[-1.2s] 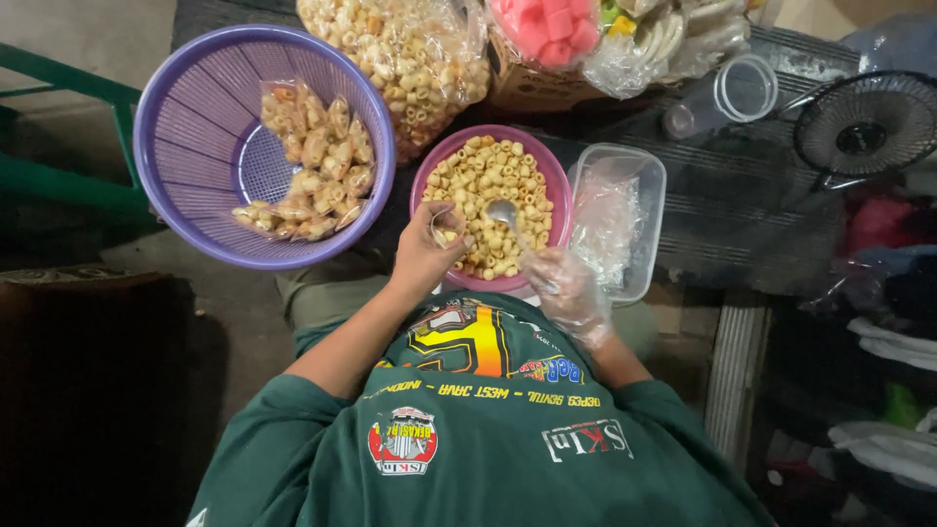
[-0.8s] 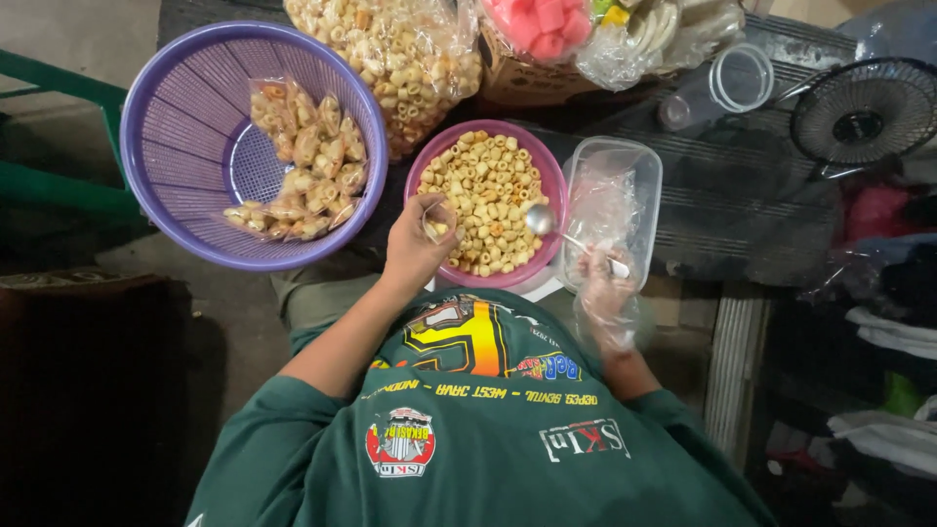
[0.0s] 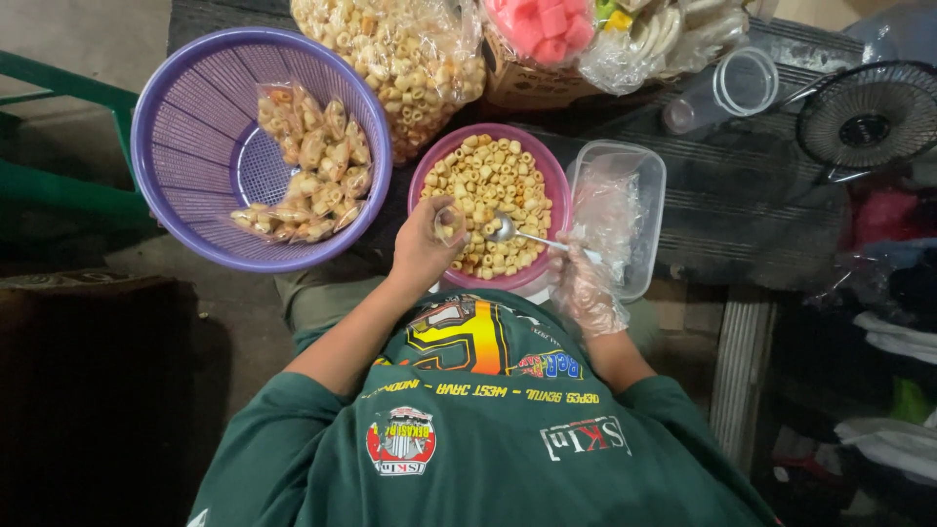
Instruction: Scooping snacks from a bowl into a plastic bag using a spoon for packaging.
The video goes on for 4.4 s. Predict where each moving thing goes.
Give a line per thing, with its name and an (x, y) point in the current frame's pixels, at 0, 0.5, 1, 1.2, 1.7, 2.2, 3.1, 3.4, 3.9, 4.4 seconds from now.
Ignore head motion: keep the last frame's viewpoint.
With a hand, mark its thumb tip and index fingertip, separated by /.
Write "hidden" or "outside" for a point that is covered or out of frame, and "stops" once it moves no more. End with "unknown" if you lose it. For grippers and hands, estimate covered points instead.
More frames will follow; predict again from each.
metal spoon: (542, 242) (559, 240) (576, 246) (558, 269) (553, 254) (564, 243) (517, 250) (496, 237) stops
small clear plastic snack bag: (448, 227) (478, 224) (468, 214) (450, 205) (447, 212) (462, 220) (483, 219) (487, 223) (508, 237) (513, 243)
left hand: (467, 239)/(450, 202) (486, 239)/(479, 203) (488, 233)/(473, 192) (472, 216)/(457, 186) (468, 227)/(447, 185) (481, 232)/(465, 193) (496, 235)/(490, 187) (502, 245)/(500, 201) (503, 273)/(515, 219) (517, 260)/(511, 231)
right hand: (569, 242)/(559, 236) (601, 239)/(595, 234) (609, 244)/(610, 247) (591, 255)/(592, 257) (581, 246)/(569, 249) (625, 243)/(605, 243) (569, 257)/(552, 251) (526, 269)/(523, 248) (532, 242)/(532, 237) (548, 251)/(533, 245)

